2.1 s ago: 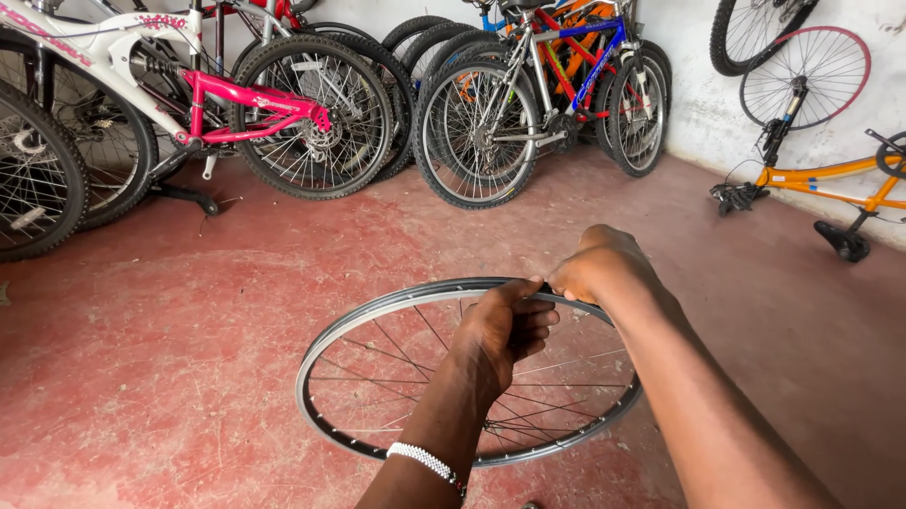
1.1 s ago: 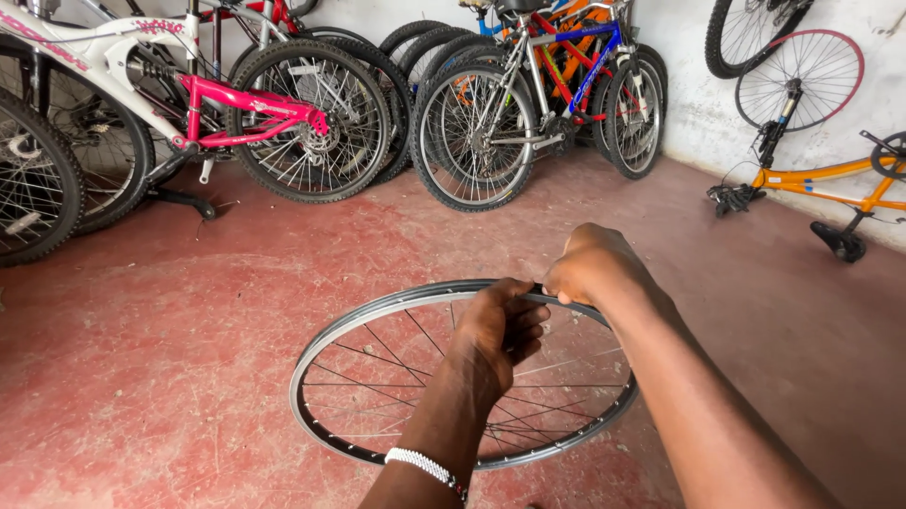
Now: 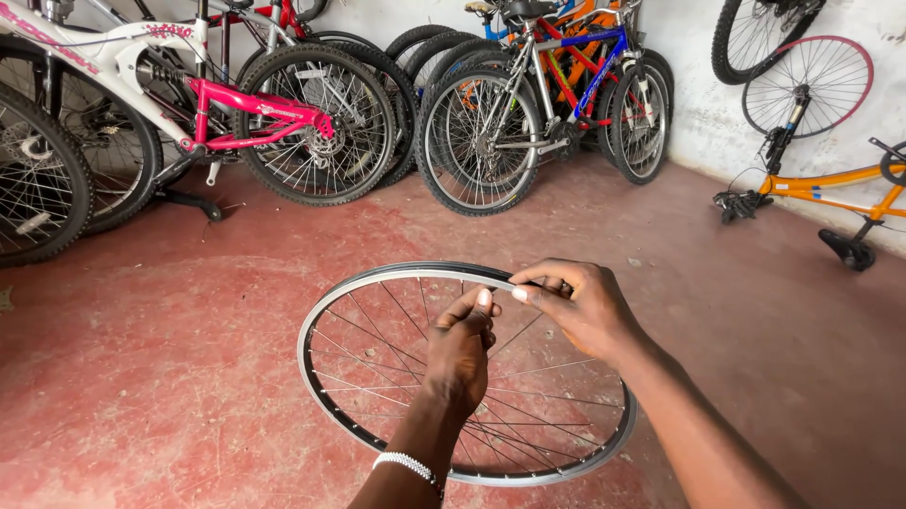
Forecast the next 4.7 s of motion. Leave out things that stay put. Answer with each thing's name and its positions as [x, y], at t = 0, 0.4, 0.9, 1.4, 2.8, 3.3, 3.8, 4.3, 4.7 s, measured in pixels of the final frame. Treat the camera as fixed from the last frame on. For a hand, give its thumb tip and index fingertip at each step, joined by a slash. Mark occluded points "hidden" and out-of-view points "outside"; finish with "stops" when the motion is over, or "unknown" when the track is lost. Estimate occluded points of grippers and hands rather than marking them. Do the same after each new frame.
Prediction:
left hand: [486, 296]/[491, 284] [490, 297]/[496, 290] [486, 299]/[492, 290] [481, 300]/[490, 289] [503, 298]/[495, 291] [490, 292]/[498, 291] [498, 290]/[494, 287] [504, 293]/[498, 288] [486, 284]/[498, 295]
right hand: [523, 296]/[514, 286] [516, 293]/[505, 285] [515, 294]/[503, 287] [517, 295]/[503, 286] [520, 290]/[506, 284] [512, 290]/[497, 283] [516, 290]/[504, 282] [514, 285]/[502, 276] [510, 288]/[496, 280]

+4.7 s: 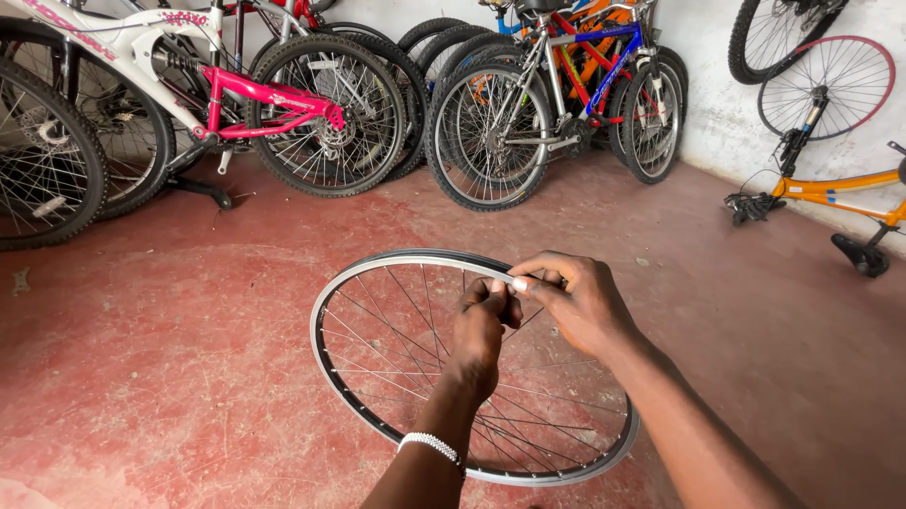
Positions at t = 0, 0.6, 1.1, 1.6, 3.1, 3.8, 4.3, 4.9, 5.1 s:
left hand: [499, 281]/[512, 292] [499, 284]/[515, 292] [506, 284]/[510, 285] [517, 290]/[497, 282] [496, 281]/[510, 288] [505, 285]/[496, 282] [493, 284]/[494, 283] [503, 278]/[489, 286] [492, 269]/[486, 283]
right hand: [524, 285]/[510, 276] [520, 285]/[505, 275] [524, 283]/[511, 275] [522, 283]/[510, 274] [511, 285]/[498, 274] [508, 283]/[495, 276] [503, 285]/[494, 275] [519, 279]/[522, 289] [491, 314]/[487, 334]

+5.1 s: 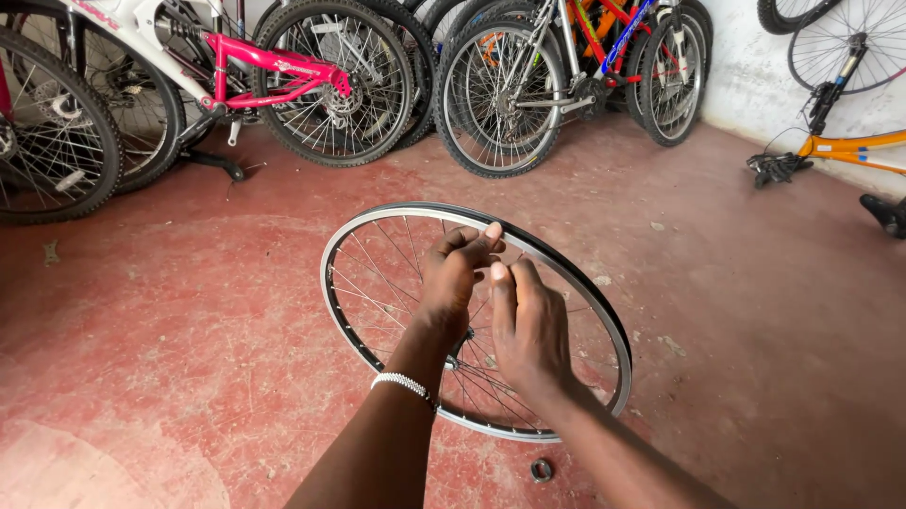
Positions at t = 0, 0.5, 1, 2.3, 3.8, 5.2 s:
silver spoked bicycle wheel without tire: [476, 322] [482, 326] [478, 326] [514, 330] [508, 338] [506, 340]
left hand: [499, 227]/[494, 242] [493, 233]/[501, 249] [501, 239]/[503, 254] [448, 238]/[465, 228] [524, 217]/[534, 262] [533, 233]/[544, 257]
right hand: [498, 270]/[495, 291] [471, 379]/[475, 381] [485, 372]/[476, 378] [576, 287]/[569, 276] [559, 226]/[536, 265] [575, 245]/[562, 245]

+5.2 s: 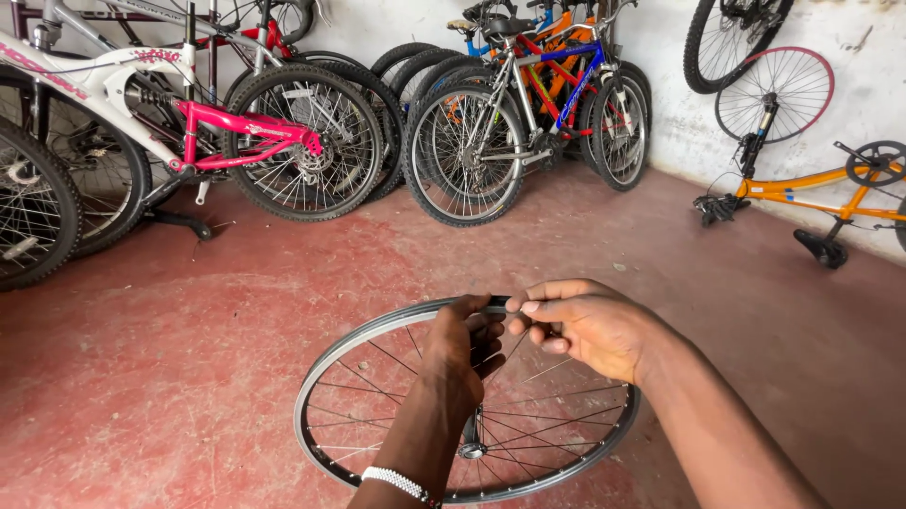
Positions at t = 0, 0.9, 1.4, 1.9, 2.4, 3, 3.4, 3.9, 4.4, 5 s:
silver spoked bicycle wheel without tire: [467, 399] [456, 400] [460, 399] [473, 397] [471, 396] [472, 401] [474, 395] [479, 401] [487, 400] [472, 408]
left hand: [488, 294]/[500, 314] [490, 297]/[506, 313] [497, 294]/[494, 304] [512, 294]/[512, 294] [515, 289]/[507, 297] [500, 288]/[515, 292] [496, 293]/[510, 318] [527, 309]/[538, 327] [533, 298]/[551, 327] [531, 309]/[545, 327]
right hand: [525, 307]/[515, 306] [521, 293]/[516, 283] [517, 291]/[518, 291] [522, 286]/[529, 296] [522, 286]/[524, 293] [525, 298]/[526, 307] [523, 300]/[531, 309] [555, 317]/[564, 306] [563, 325]/[576, 297] [564, 316]/[570, 303]

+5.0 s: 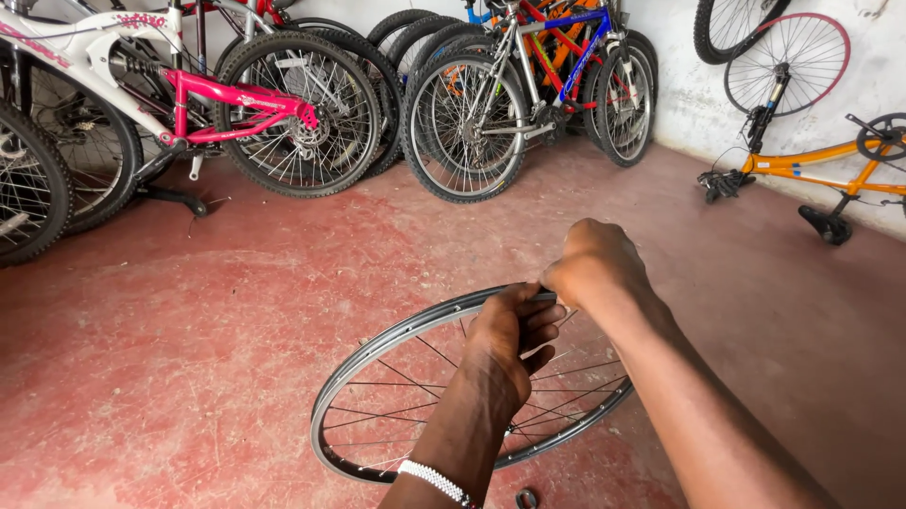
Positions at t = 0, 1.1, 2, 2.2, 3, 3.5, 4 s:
silver spoked bicycle wheel without tire: [474, 383] [485, 375] [494, 368] stops
left hand: [535, 284]/[549, 302] [521, 276]/[537, 292] [478, 270]/[492, 278] [488, 273]/[497, 271] [491, 286]/[501, 276] [498, 288]/[507, 279] [499, 288]/[507, 277]
right hand: [568, 291]/[575, 278] [542, 279]/[561, 282] [529, 281]/[521, 269] [528, 282]/[523, 270] [523, 279]/[515, 271] stops

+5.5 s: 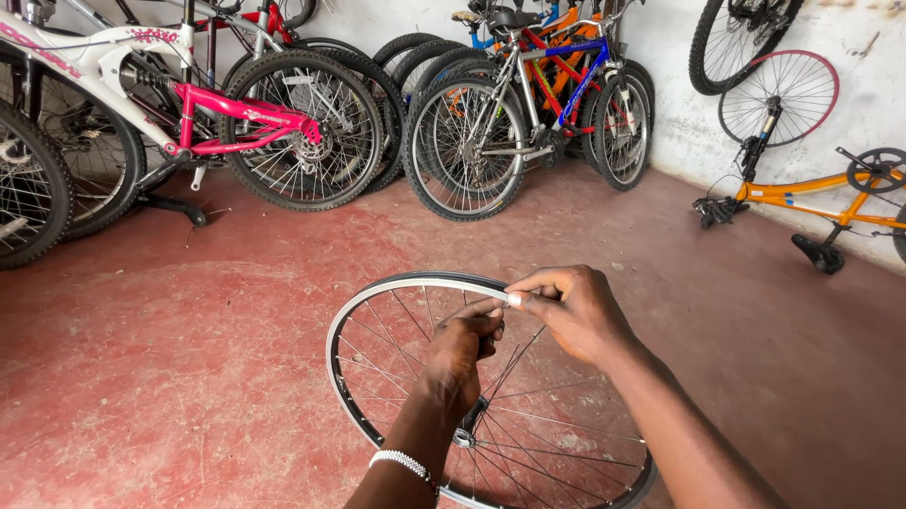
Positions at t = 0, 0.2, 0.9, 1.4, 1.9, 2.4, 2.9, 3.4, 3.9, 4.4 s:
left hand: [499, 315]/[505, 300] [499, 315]/[506, 300] [509, 309]/[501, 305] [492, 303]/[503, 304] [500, 305]/[495, 301] [504, 307]/[493, 301] [483, 299]/[492, 300] [485, 297]/[495, 302] [501, 306]/[490, 303] [480, 294]/[489, 297]
right hand: [518, 306]/[510, 295] [518, 306]/[508, 295] [517, 301]/[509, 294] [510, 302]/[500, 296] [509, 302]/[501, 294] [512, 300]/[502, 291] [508, 297]/[497, 290] [505, 282]/[502, 293] stops

